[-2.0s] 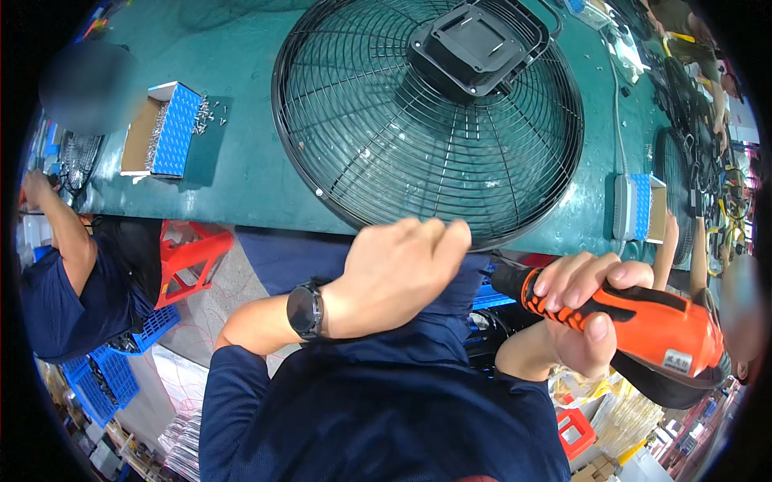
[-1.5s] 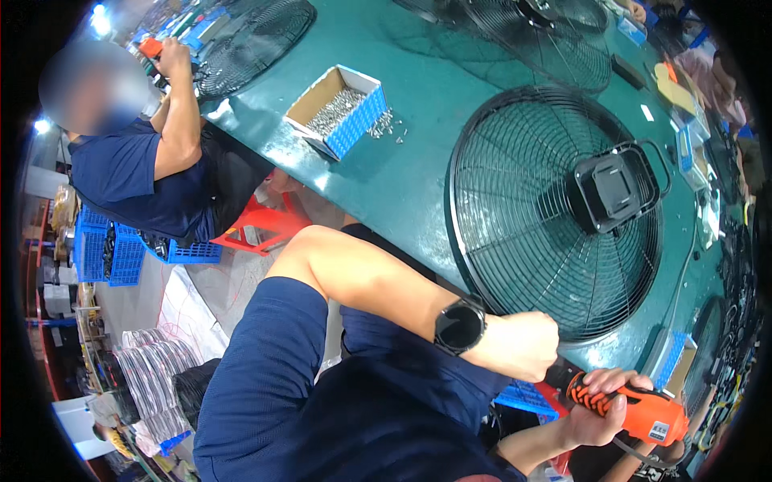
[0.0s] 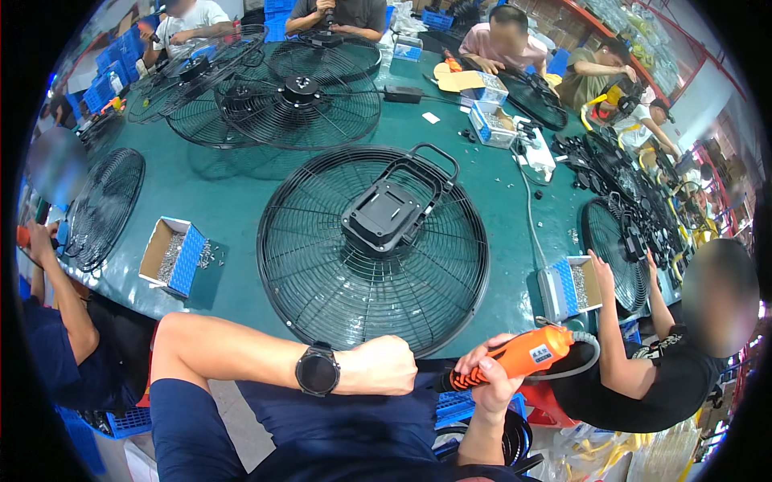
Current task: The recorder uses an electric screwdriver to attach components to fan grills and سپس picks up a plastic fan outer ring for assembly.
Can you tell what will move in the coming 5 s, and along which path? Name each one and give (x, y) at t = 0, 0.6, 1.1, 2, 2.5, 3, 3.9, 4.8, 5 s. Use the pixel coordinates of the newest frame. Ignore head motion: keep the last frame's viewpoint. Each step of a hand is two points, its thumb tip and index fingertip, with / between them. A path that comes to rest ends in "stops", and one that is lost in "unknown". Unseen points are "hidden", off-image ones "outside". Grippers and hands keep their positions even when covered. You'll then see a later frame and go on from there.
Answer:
orange electric screwdriver: (507, 360) (530, 304) (518, 245) (507, 252) (527, 268) (498, 419) (470, 416) (431, 415) (426, 408)
left hand: (389, 379)/(387, 370) (205, 257)/(206, 264) (260, 312)/(260, 276) (262, 321)/(258, 276) (251, 336)/(259, 326) (379, 382)/(391, 390) (392, 391)/(400, 399) (403, 371)/(415, 385) (404, 371)/(415, 384)
right hand: (485, 360)/(496, 340) (517, 301)/(519, 286) (508, 225)/(506, 223) (491, 237)/(496, 239) (511, 250)/(518, 247) (516, 464)/(536, 405) (485, 461)/(500, 405) (421, 460)/(455, 411) (417, 451)/(448, 398)

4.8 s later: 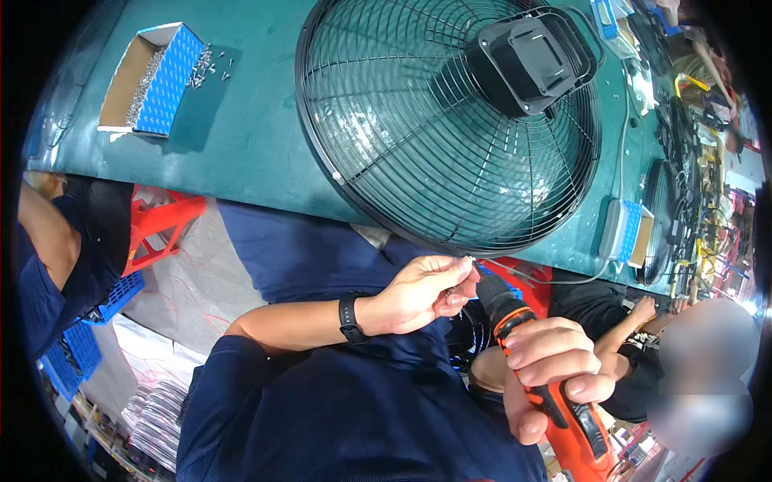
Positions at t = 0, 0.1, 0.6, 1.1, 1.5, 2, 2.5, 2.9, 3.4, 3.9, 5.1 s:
black round fan grill with motor housing: (458, 102) (458, 102) (458, 102) (458, 102) (458, 102) (458, 102) (461, 88) (452, 77) (461, 86) stops
orange electric screwdriver: (545, 376) (545, 367) (576, 350) (594, 355) (589, 340) (610, 211) (572, 251) (580, 258) (611, 300) (613, 355) (585, 367)
left hand: (464, 260)/(474, 281) (464, 259)/(473, 279) (453, 259)/(465, 275) (447, 252)/(458, 271) (423, 248)/(438, 255) (293, 205)/(303, 175) (302, 76)/(307, 69) (273, 80)/(285, 57) (359, 212)/(377, 208) (420, 254)/(431, 256) (451, 260)/(460, 269)
right hand: (522, 431)/(578, 383) (521, 420)/(580, 369) (520, 357)/(573, 313) (528, 372)/(565, 332) (533, 337)/(570, 292) (624, 204)/(612, 173) (571, 245)/(566, 214) (589, 252)/(582, 218) (624, 316)/(624, 281) (588, 380)/(619, 340) (583, 409)/(616, 362)

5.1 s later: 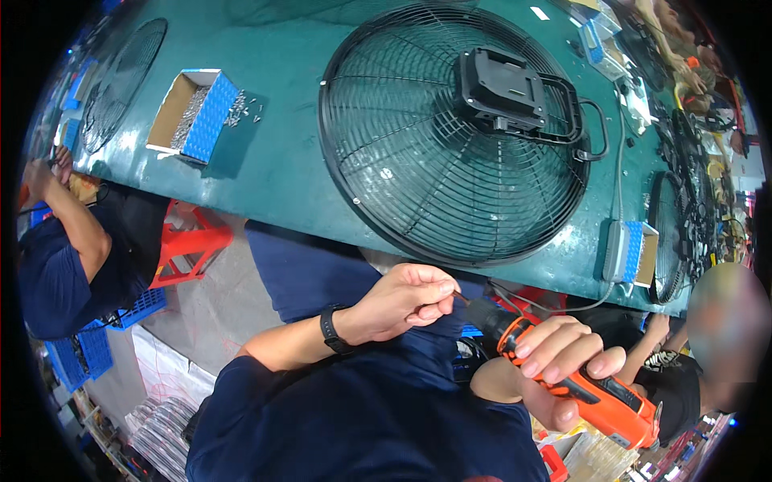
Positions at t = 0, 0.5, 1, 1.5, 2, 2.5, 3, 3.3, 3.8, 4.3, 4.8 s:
orange electric screwdriver: (567, 374) (583, 370) (585, 371) (589, 369) (587, 367) (588, 363) (588, 337) (594, 286) (570, 310) (614, 276) (595, 195)
handful of small silver screws: hidden hidden hidden hidden hidden (462, 302) (463, 304) (456, 307) (446, 313) (403, 299) (366, 283)
left hand: (450, 284)/(459, 293) (444, 283)/(449, 297) (448, 284)/(460, 290) (452, 283)/(464, 289) (462, 287)/(470, 294) (473, 275)/(481, 291) (471, 272)/(482, 295) (473, 280)/(481, 295) (462, 295)/(474, 298) (413, 285)/(429, 285) (368, 262)/(395, 248)
right hand: (567, 417)/(600, 368) (555, 396)/(597, 358) (556, 393)/(598, 356) (566, 388)/(594, 347) (569, 393)/(601, 350) (574, 395)/(609, 351) (567, 369)/(611, 312) (539, 312)/(582, 246) (536, 348)/(566, 292) (615, 275)/(618, 231) (625, 175)/(611, 159)

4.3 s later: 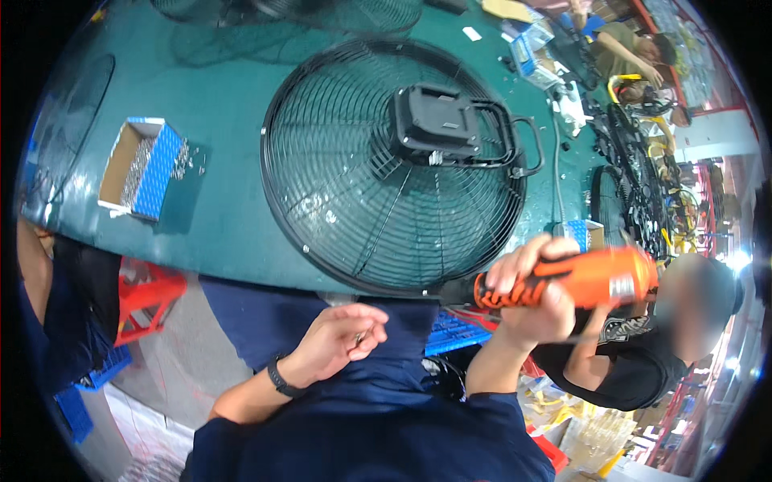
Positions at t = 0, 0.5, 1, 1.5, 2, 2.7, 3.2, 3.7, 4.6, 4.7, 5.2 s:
orange electric screwdriver: (555, 283) (529, 205) (532, 236) (535, 276) (534, 327) (444, 326) (437, 302) (513, 331) (538, 357) (539, 351) (531, 318)
handful of small silver screws: (359, 336) (322, 328) hidden hidden hidden hidden hidden hidden (424, 329) (424, 327) (416, 321)
left hand: (366, 321)/(382, 319) (320, 307)/(342, 290) (276, 189)/(278, 168) (242, 230)/(253, 213) (340, 304)/(353, 299) (388, 310)/(393, 317) (392, 298)/(395, 311) (398, 308)/(406, 318) (425, 299)/(438, 321) (426, 298)/(438, 320) (420, 300)/(435, 312)
right hand: (556, 283)/(552, 242) (557, 180)/(541, 168) (528, 245)/(506, 227) (529, 239)/(511, 216) (564, 343)/(562, 309) (557, 323)/(546, 310) (548, 308)/(542, 275) (557, 352)/(564, 307) (545, 386)/(564, 338) (546, 380)/(566, 330) (511, 334)/(532, 280)

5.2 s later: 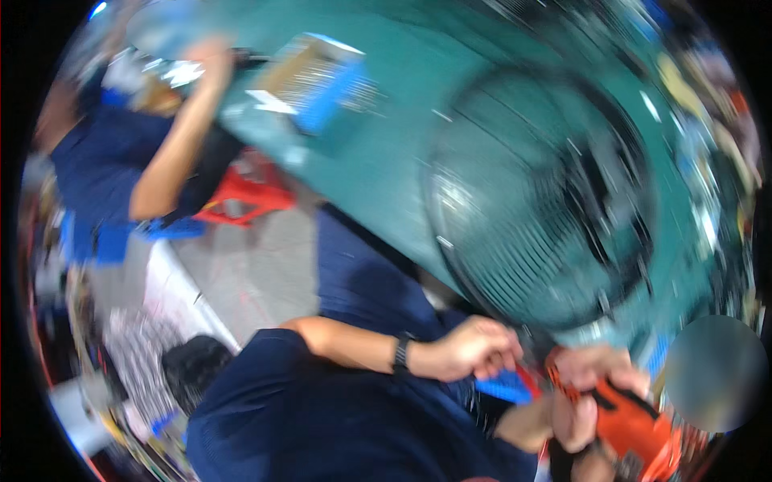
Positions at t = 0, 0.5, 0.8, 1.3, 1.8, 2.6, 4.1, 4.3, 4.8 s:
black round fan grill with motor housing: (543, 196) (543, 196) (543, 196) (543, 196) (549, 197) (571, 208) (549, 193) stops
orange electric screwdriver: (603, 404) (600, 391) (609, 398) (619, 380) (621, 368) (588, 390) (559, 465) (552, 458) (533, 379)
handful of small silver screws: (496, 351) (492, 342) (488, 338) hidden hidden hidden hidden (464, 344) (470, 334)
left hand: (511, 336)/(515, 353) (509, 331)/(515, 347) (504, 330)/(509, 346) (456, 322)/(471, 332) (462, 321)/(473, 327) (430, 194)/(444, 184) (488, 333)/(487, 349) (487, 329)/(487, 341) (510, 317)/(507, 328)
right hand: (581, 409)/(623, 371) (573, 399)/(609, 371) (577, 403)/(608, 364) (648, 376)/(649, 354) (645, 362)/(642, 340) (591, 396)/(603, 346) outside/(579, 474) outside/(582, 459) (580, 450)/(609, 418)

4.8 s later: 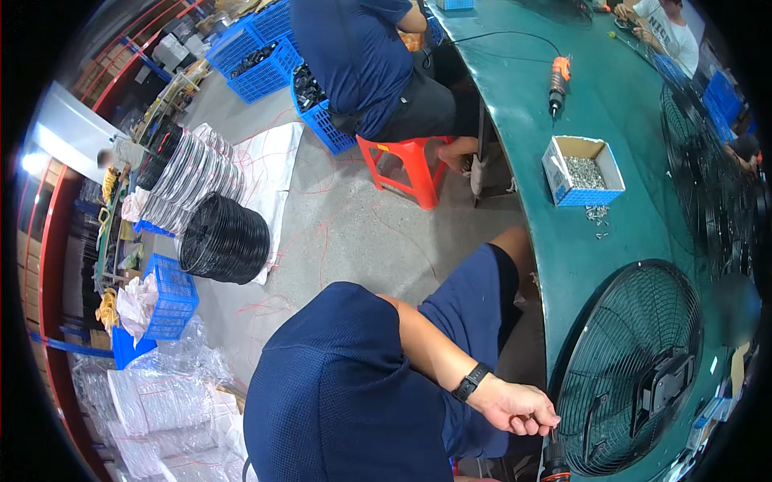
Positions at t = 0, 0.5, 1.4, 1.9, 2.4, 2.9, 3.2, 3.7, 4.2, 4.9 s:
black round fan grill with motor housing: (632, 371) (632, 371) (632, 371) (632, 371) (632, 371) (632, 371) (632, 371) (632, 371) (633, 392) (632, 386)
orange electric screwdriver: (555, 468) (555, 464) outside outside outside outside outside outside outside outside
handful of small silver screws: (525, 415) (533, 411) (523, 414) (516, 416) (515, 431) (515, 419) (515, 412) hidden hidden hidden
left hand: (557, 422)/(549, 428) (554, 413)/(549, 420) (548, 406)/(546, 410) (543, 415)/(536, 429) (543, 425)/(528, 441) (533, 415)/(522, 430) (535, 410)/(530, 424) (576, 404)/(572, 418) (587, 404)/(578, 408) (552, 342)/(554, 348)
right hand: outside outside outside outside outside (562, 473)/(596, 470) (577, 471)/(603, 464) outside outside outside

